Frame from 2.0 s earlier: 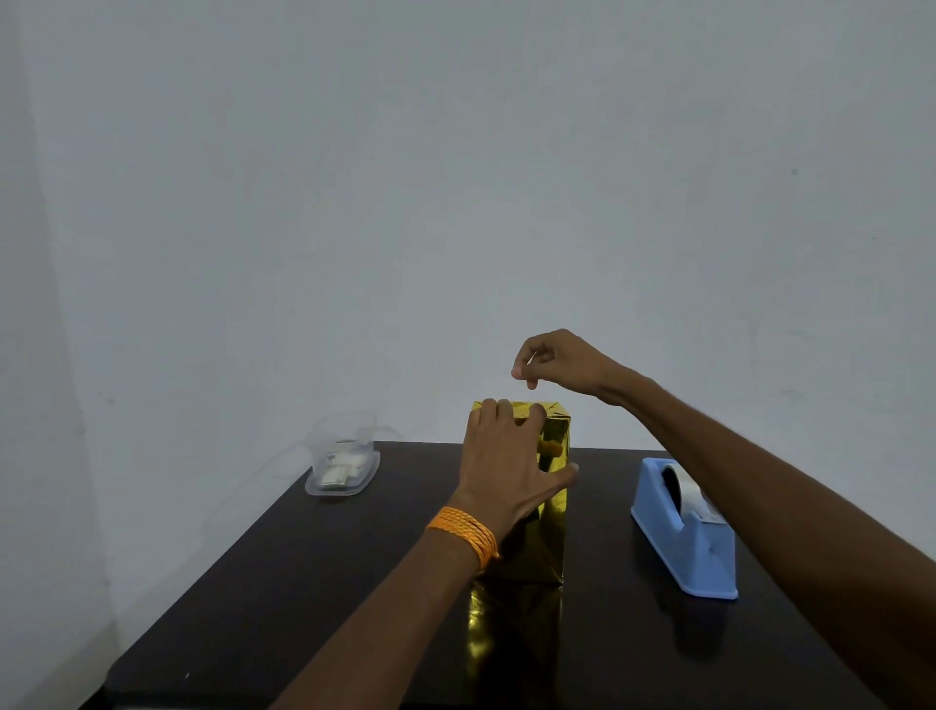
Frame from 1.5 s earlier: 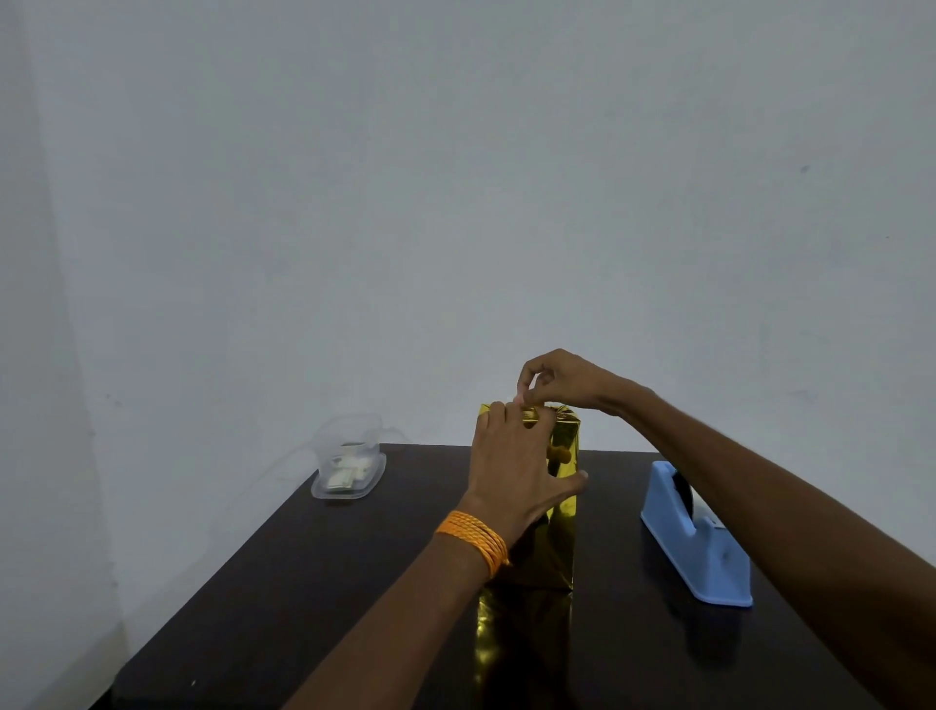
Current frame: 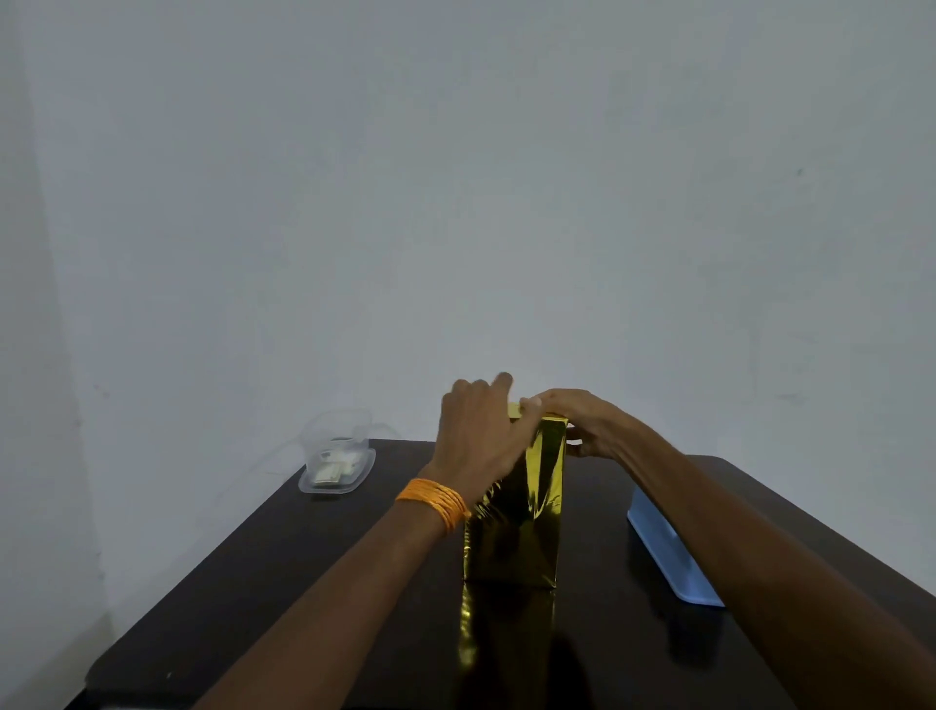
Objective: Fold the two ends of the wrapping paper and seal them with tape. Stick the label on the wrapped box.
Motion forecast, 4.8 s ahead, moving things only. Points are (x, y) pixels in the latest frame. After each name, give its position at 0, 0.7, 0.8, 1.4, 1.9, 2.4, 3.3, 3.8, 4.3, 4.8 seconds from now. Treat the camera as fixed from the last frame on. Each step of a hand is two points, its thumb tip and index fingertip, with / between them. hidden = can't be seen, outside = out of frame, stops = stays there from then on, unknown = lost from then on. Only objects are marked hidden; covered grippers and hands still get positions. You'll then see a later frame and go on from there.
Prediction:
gold wrapped box: (516, 498) (517, 491) (517, 493) (514, 490) (513, 489) (524, 500) (531, 521) stops
clear plastic container: (335, 449) (335, 449) (335, 449) (335, 449) (335, 449) (335, 449) (335, 449) (329, 452) (336, 449) (343, 512)
left hand: (536, 390)/(512, 380) (496, 391)/(503, 387) (509, 393)/(511, 389) (474, 395)/(495, 412) (481, 482)/(466, 462) (486, 459)/(484, 505) (364, 428)/(368, 461) (306, 424)/(304, 442) (323, 437)/(310, 453) (328, 496)/(309, 516)
right hand: (524, 405)/(528, 414) (521, 402)/(526, 413) (520, 402)/(526, 413) (546, 389)/(528, 412) (550, 493)/(541, 466) (560, 459)/(554, 486) (447, 399)/(457, 417) (350, 420)/(364, 439) (362, 444)/(362, 455) (378, 497)/(382, 514)

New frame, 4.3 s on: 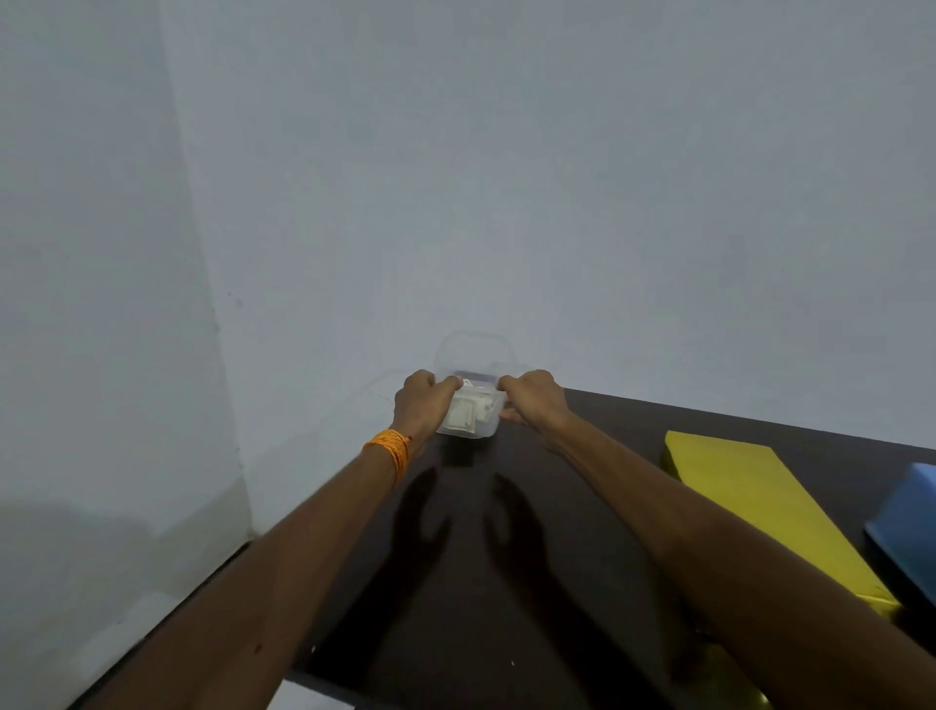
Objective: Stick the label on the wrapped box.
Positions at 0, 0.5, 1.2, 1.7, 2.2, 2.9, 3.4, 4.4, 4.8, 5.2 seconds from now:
clear plastic container: (474, 392) (500, 480) (518, 496) stops
white floral gift label: hidden hidden hidden hidden (534, 431) (661, 412) (713, 431) (717, 438) (760, 434) (785, 438)
pale yellow backing paper: hidden hidden hidden hidden hidden hidden hidden (663, 414) (635, 416) (602, 458)
left hand: (459, 377)/(445, 394) (485, 463)/(457, 480) (441, 379)/(444, 400) (439, 381)/(449, 394) (507, 379)/(506, 377) (621, 386)/(636, 395) (684, 422)/(679, 424) (669, 408)/(664, 412) (615, 411)/(614, 416) (604, 453)/(608, 441)
right hand: (502, 389)/(501, 402) (538, 467)/(539, 486) (497, 476)/(491, 458) (489, 489)/(494, 489) (563, 414)/(566, 400) (688, 407)/(701, 390) (740, 414)/(752, 399) (740, 434)/(741, 445) (809, 432)/(815, 446) (836, 440)/(840, 452)

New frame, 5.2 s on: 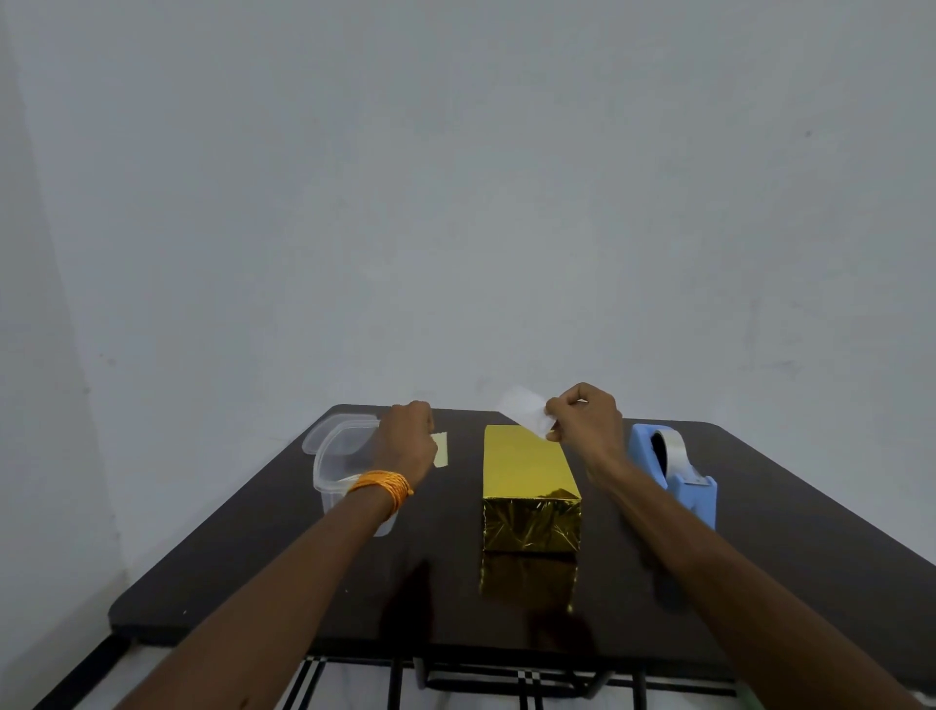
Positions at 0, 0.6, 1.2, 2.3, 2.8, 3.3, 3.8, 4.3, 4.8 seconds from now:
white floral gift label: (528, 410) (528, 414) (503, 404) (520, 423) (521, 427) (520, 435) (520, 439) stops
pale yellow backing paper: (439, 449) (429, 496) stops
left hand: (427, 441)/(429, 431) (459, 444)/(446, 456) (476, 401)/(474, 400) (497, 420)/(491, 420) (497, 426)/(493, 425) (496, 428)/(492, 425) (518, 436)/(510, 431) (499, 431)/(501, 431) (504, 431)/(500, 432)
right hand: (553, 407)/(557, 414) (549, 411)/(553, 417) (530, 430)/(533, 404) (539, 423)/(547, 427) (542, 422)/(549, 430) (535, 432)/(544, 428) (531, 434)/(541, 439) (556, 433)/(544, 439) (557, 431)/(551, 441)

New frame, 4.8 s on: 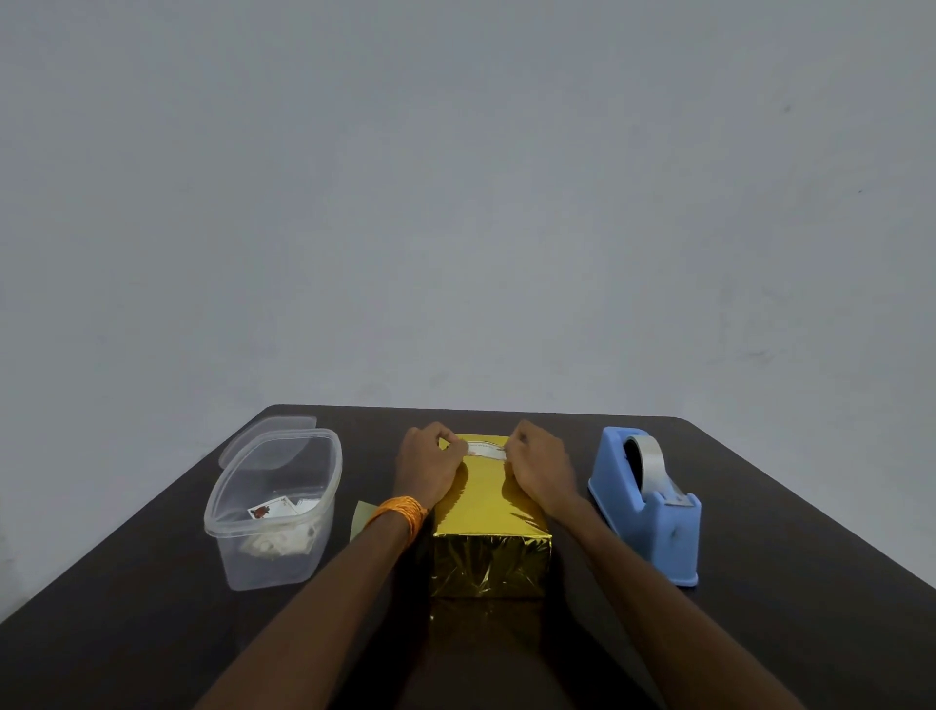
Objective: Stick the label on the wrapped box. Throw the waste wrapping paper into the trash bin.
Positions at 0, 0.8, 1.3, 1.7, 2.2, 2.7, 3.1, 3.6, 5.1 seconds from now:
left hand: (459, 438)/(455, 439) (463, 444)/(457, 442) (450, 435)/(451, 437) (447, 435)/(452, 429) (451, 441)/(452, 433) (451, 444)/(453, 436) (429, 412)/(432, 411) (314, 371)/(330, 375) (255, 468)/(242, 459)
right hand: (520, 437)/(513, 449) (516, 448)/(509, 451) (530, 442)/(517, 449) (508, 436)/(503, 437) (511, 446)/(504, 452) (516, 449)/(509, 453) (525, 410)/(518, 416) (415, 402)/(413, 402) (304, 387)/(326, 426)

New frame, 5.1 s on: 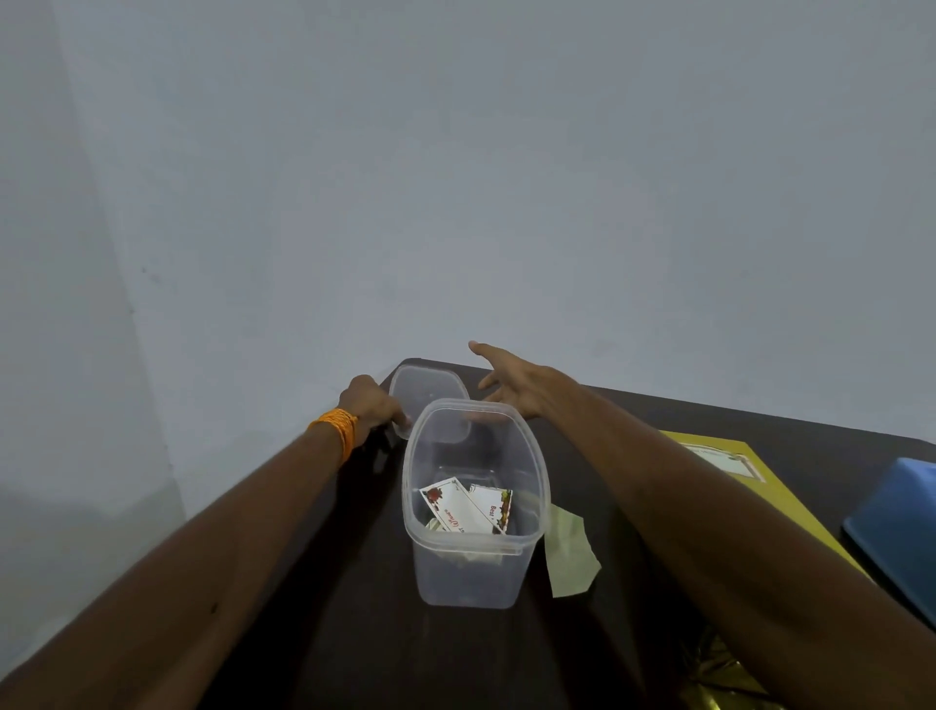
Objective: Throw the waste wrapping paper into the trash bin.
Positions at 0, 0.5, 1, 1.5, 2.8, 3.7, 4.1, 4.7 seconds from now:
clear plastic container: (474, 502) (474, 502) (474, 502) (474, 502) (474, 525) stops
clear plastic lid: (429, 401) (469, 354) (475, 415) (467, 444) (469, 445) (469, 451) (466, 450) (461, 450)
left hand: (405, 431)/(390, 418) (410, 348)/(423, 363) (424, 396)/(429, 401) (408, 424)/(417, 449) (407, 443)/(400, 445) (415, 444)/(415, 423) (438, 448)/(415, 406) (447, 440)/(416, 402)
right hand: (466, 346)/(477, 392) (511, 344)/(498, 361) (513, 410)/(517, 413) (520, 425)/(524, 434) (529, 426)/(511, 425) (519, 436)/(505, 428) (506, 448)/(502, 433) (483, 447)/(518, 416)

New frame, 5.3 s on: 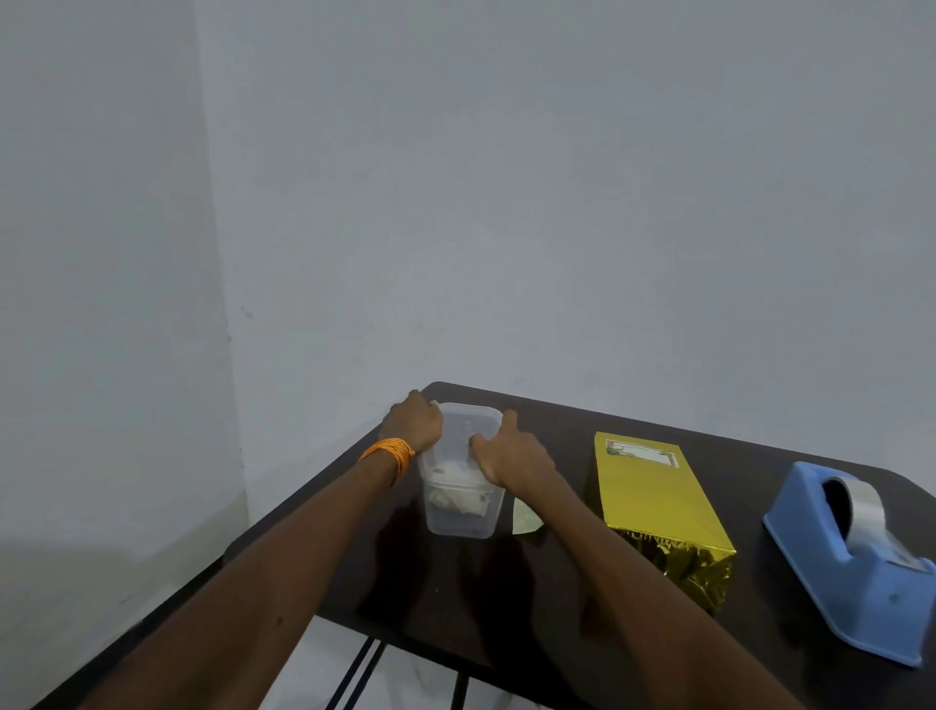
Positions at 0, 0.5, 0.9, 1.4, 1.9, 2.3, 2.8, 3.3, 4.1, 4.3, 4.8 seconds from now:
clear plastic container: (464, 485) (464, 485) (464, 485) (464, 485) (464, 485) (464, 485) (466, 481) (461, 474) (412, 446) (420, 427) (434, 400)
clear plastic lid: (462, 442) (463, 444) (469, 442) (470, 443) (468, 443) (468, 442) (470, 441) (464, 434) (422, 410) (429, 397) (439, 377)
left hand: (432, 403)/(421, 407) (433, 408)/(427, 417) (428, 411)/(422, 417) (434, 408)/(426, 415) (426, 421)/(423, 435) (430, 421)/(426, 431) (436, 421)/(429, 430) (438, 426)/(439, 446) (400, 455)/(394, 434) (409, 439)/(403, 418) (425, 412)/(418, 398)
right hand: (475, 434)/(504, 422) (476, 432)/(507, 420) (502, 401)/(507, 430) (508, 410)/(509, 431) (504, 415)/(506, 430) (511, 415)/(509, 438) (512, 432)/(508, 456) (505, 425)/(501, 448) (414, 467)/(431, 449) (423, 447)/(437, 434) (437, 419)/(447, 413)

